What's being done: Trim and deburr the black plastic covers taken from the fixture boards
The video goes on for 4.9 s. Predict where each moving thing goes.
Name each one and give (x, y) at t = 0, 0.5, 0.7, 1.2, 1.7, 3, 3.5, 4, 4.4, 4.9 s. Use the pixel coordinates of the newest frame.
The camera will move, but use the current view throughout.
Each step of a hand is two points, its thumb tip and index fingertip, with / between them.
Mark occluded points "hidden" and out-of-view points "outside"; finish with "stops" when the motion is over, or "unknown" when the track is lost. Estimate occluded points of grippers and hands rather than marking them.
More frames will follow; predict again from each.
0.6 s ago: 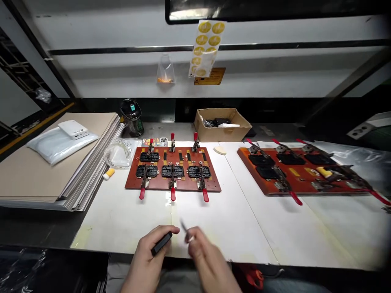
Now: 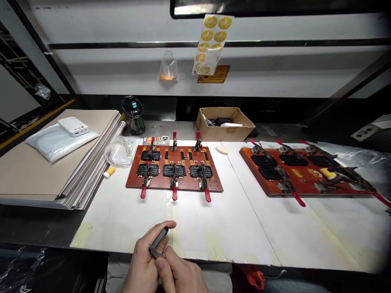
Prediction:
black plastic cover: (159, 239) (157, 243) (160, 246) (154, 238) (158, 246) (153, 247) (164, 261) (159, 236) (154, 223) (154, 223)
silver utility knife: (178, 239) (168, 244) (188, 225) (185, 234) (186, 224) (168, 247) (175, 235) (185, 241) (209, 218) (208, 220)
left hand: (167, 240)/(173, 224) (168, 238)/(172, 226) (171, 237)/(174, 228) (159, 227)/(158, 218) (171, 243)/(174, 236) (161, 244)/(167, 230) (157, 252)/(171, 228) (155, 225)/(152, 210) (136, 210)/(135, 195) (113, 173)/(112, 170)

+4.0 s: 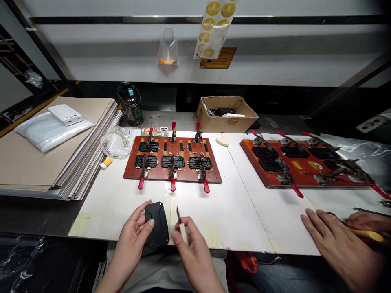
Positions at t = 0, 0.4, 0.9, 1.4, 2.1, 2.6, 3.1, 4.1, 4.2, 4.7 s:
black plastic cover: (157, 225) (152, 214) (152, 214) (152, 214) (153, 215) (154, 216) (153, 216) (152, 222) stops
silver utility knife: (182, 230) (207, 209) (206, 210) (212, 213) stops
small yellow and white bottle: (106, 164) (106, 164) (106, 161) (163, 239) (155, 223) (153, 221) (151, 219) (156, 224) (156, 232) (169, 228)
left hand: (152, 216)/(149, 201) (133, 201)/(133, 186) (109, 165)/(109, 161) (152, 248)/(161, 240) (154, 233)/(158, 197) (157, 243)/(158, 199) (153, 236)/(159, 200) (156, 245)/(156, 197) (155, 243)/(156, 196) (154, 242)/(156, 197)
right hand: (177, 228)/(177, 227) (208, 213)/(203, 200) (205, 214)/(206, 204) (159, 243)/(159, 234) (159, 223)/(155, 215) unknown

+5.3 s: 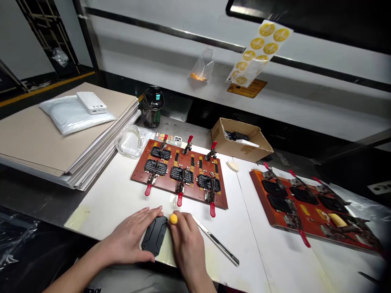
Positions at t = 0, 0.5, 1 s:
small yellow and white bottle: (173, 220) (164, 256) (166, 249)
right hand: (173, 227)/(171, 220) (164, 252)/(161, 247) (167, 250)/(162, 240)

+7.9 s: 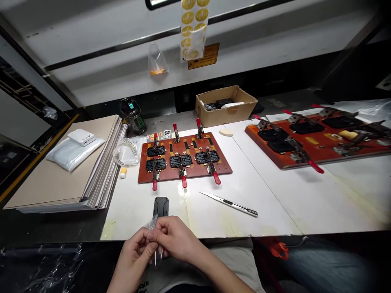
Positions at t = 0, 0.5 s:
small clear plastic bag: (153, 237) (129, 225)
left hand: (154, 240)/(154, 243) (128, 223)/(127, 229)
right hand: (150, 233)/(160, 240) (161, 210)/(161, 206)

